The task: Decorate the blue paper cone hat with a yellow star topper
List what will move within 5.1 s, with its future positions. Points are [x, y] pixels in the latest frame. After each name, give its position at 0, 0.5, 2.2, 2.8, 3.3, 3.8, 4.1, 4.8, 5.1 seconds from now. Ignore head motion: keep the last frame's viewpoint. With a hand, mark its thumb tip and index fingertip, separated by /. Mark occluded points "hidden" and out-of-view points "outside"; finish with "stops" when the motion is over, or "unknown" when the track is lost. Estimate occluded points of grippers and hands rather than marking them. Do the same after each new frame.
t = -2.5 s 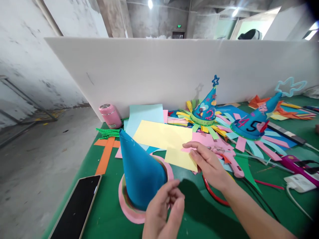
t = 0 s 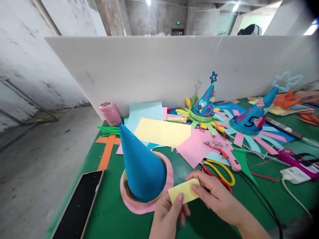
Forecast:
small yellow paper piece: [184, 191] [177, 190] [184, 199] [216, 169] [208, 178] [205, 180] [204, 182] [207, 187] [208, 188]
pink hot glue gun: [223, 148] [223, 148] [241, 141] [201, 150] [195, 156] [192, 158] [193, 159] [196, 163] [196, 164]
pink rectangular paper sheet: [194, 148] [194, 148] [194, 148] [194, 148] [194, 148] [186, 132] stops
left hand: [183, 193]/[186, 198] [176, 190]/[178, 201] [181, 199]/[185, 206] [210, 168]/[215, 165] [202, 177]/[206, 190] [198, 178]/[201, 191] [198, 179]/[202, 190] [201, 185]/[205, 197] [202, 186]/[206, 196]
right hand: [193, 185]/[187, 185] [237, 162]/[239, 154] [247, 153]/[252, 144] [203, 176]/[205, 161] [212, 144]/[216, 137] [197, 133]/[197, 131] [207, 133]/[208, 133] [218, 142]/[214, 140] [225, 156]/[225, 149]

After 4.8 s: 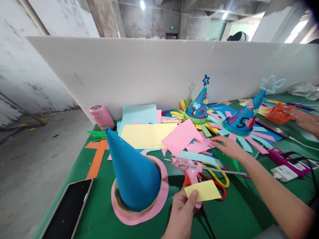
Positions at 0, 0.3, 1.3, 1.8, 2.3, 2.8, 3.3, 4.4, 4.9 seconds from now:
light blue paper scrap: [201, 158] [201, 158] [219, 146] [234, 157] hidden hidden hidden hidden hidden
pink paper offcut: [201, 145] [201, 145] [201, 145] [201, 145] [201, 145] [188, 132] stops
left hand: [196, 190]/[200, 203] [197, 192]/[201, 201] [194, 193]/[199, 203] [193, 193]/[197, 197] [193, 192]/[197, 197] [194, 194]/[198, 204] [194, 195]/[199, 204] [192, 192]/[196, 199] [194, 192]/[197, 201]
right hand: [213, 144]/[209, 142] [220, 158]/[220, 151] [218, 142]/[216, 143] [239, 155]/[235, 158] [240, 176]/[238, 175] [193, 150]/[193, 149] [217, 161]/[214, 153] [212, 166]/[213, 171] [216, 161]/[214, 166]

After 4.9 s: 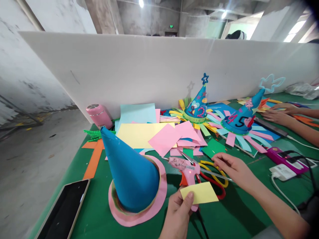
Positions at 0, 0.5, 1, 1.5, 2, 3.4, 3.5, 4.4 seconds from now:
small yellow paper piece: [199, 193] [200, 165] [216, 163] [186, 198] [178, 204] [178, 184] [179, 184] [178, 175]
pink hot glue gun: [188, 168] [190, 148] [201, 147] [236, 147] [232, 154] stops
left hand: [193, 192]/[196, 201] [196, 165]/[202, 164] [211, 166]/[216, 163] [182, 194]/[186, 192] [174, 201]/[179, 202] [174, 186]/[179, 186] [173, 185]/[179, 185] [169, 177]/[178, 177]

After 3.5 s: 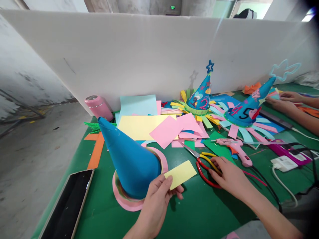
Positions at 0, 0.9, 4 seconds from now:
small yellow paper piece: [180, 174] [179, 166] [184, 141]
red and yellow scissors: [207, 167] [216, 173] [191, 177]
left hand: [174, 175]/[180, 175] [170, 168]/[179, 168] [175, 148]/[180, 157]
right hand: [213, 168]/[211, 162] [223, 171]/[214, 161] [193, 185]/[186, 187]

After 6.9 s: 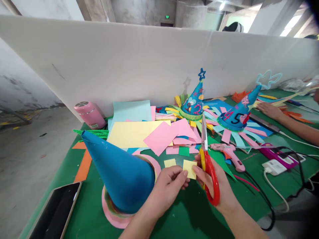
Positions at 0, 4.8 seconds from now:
small yellow paper piece: [190, 169] [169, 156]
left hand: [188, 169]/[188, 184] [168, 158]/[168, 165]

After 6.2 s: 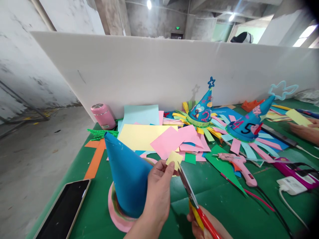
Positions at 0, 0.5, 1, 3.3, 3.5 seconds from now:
small yellow paper piece: [174, 160] [174, 160] [179, 163] [174, 159] [185, 166]
red and yellow scissors: [196, 208] [197, 208] [201, 208] [207, 199] [219, 178]
left hand: [174, 162]/[173, 166] [175, 162]/[173, 168] [178, 165]/[176, 170] [172, 162]/[172, 168] [183, 170]/[183, 179]
right hand: [195, 208]/[188, 222] [194, 212]/[189, 223] [198, 204]/[194, 220] [204, 215]/[199, 203] [201, 183]/[201, 176]

